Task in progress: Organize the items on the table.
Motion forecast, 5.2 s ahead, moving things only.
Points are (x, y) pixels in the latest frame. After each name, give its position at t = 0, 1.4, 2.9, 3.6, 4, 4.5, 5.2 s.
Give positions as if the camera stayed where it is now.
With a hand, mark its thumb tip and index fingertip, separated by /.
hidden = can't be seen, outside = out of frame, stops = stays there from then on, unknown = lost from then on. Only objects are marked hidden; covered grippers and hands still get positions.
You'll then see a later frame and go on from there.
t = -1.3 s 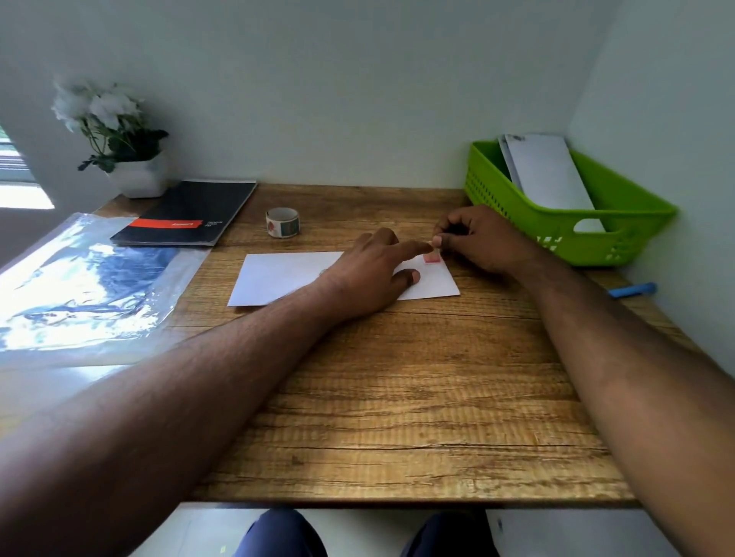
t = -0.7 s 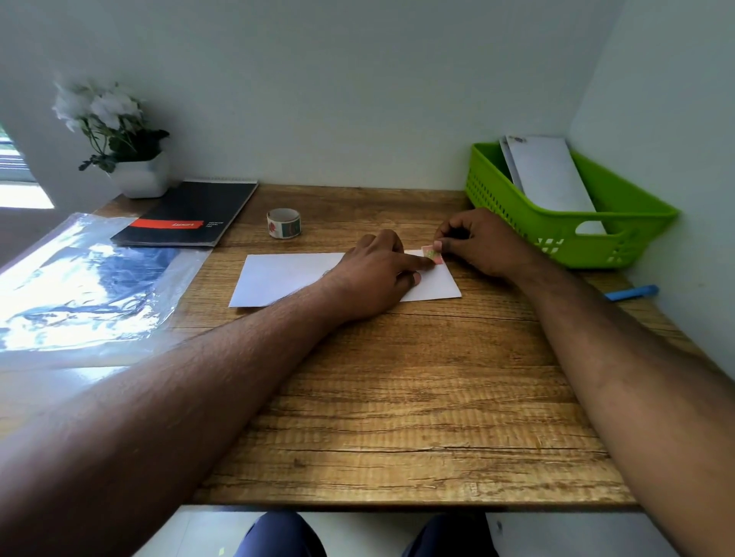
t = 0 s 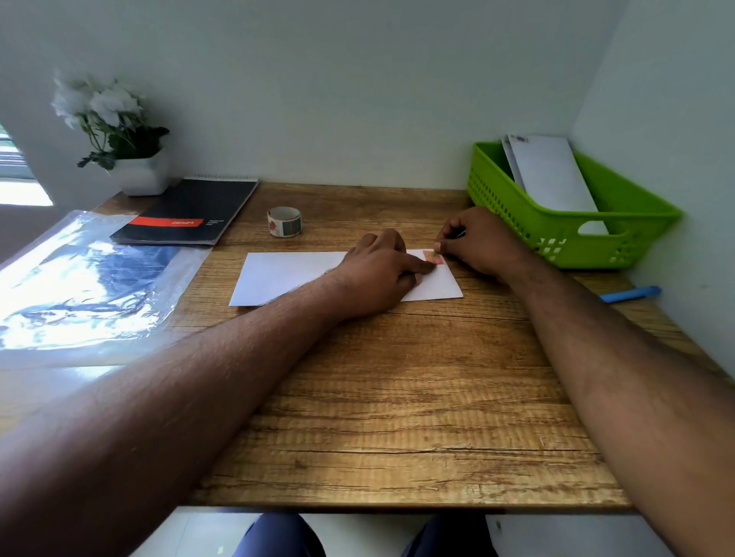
white envelope: (328, 271) (328, 271) (323, 273) (352, 272) (401, 158) (530, 51) (569, 159)
small orange postage stamp: (434, 256) (433, 258) (432, 258) (412, 203) (368, 27) outside (526, 99)
left hand: (421, 269)/(435, 257) (420, 272)/(423, 243) (422, 271)/(410, 246) (356, 243)/(347, 237) (376, 119)/(375, 111) (488, 23)/outside (545, 153)/(536, 149)
right hand: (433, 244)/(434, 243) (429, 255)/(435, 224) (424, 266)/(422, 214) (431, 218)/(428, 218) (446, 179)/(443, 160) (581, 117)/(589, 86) (623, 178)/(611, 181)

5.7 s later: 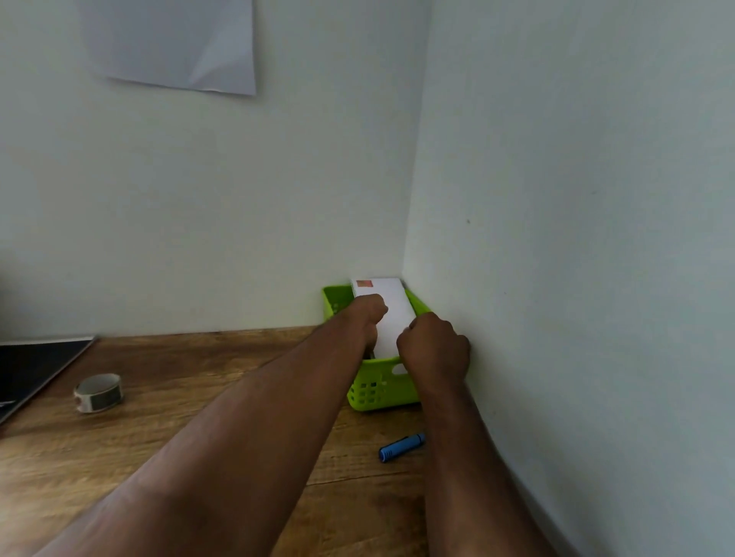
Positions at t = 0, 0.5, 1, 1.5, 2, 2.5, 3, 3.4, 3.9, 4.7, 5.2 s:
roll of stamps: (99, 393) (99, 393) (99, 393) (90, 391) (169, 407) (486, 468) (472, 466) (471, 467) (473, 483) hidden hidden
blue pen: (404, 447) (404, 447) (404, 447) (404, 447) (404, 447) (434, 461) (433, 445) (431, 441) hidden hidden (349, 449)
left hand: (383, 309)/(377, 309) (400, 298)/(365, 303) (197, 367)/(201, 317) (44, 411)/(22, 352) (112, 425)/(117, 343) (412, 460)/(386, 424) (391, 440)/(381, 425) (389, 436)/(379, 422) (254, 373)/(247, 373) outside outside
right hand: (418, 328)/(417, 330) (418, 322)/(416, 326) (264, 347)/(265, 359) (49, 401)/(103, 350) (137, 422)/(179, 371) (470, 488)/(479, 421) (460, 473)/(472, 408) (458, 484)/(477, 405) (297, 412)/(308, 357) (15, 428)/(8, 388) (7, 431)/outside

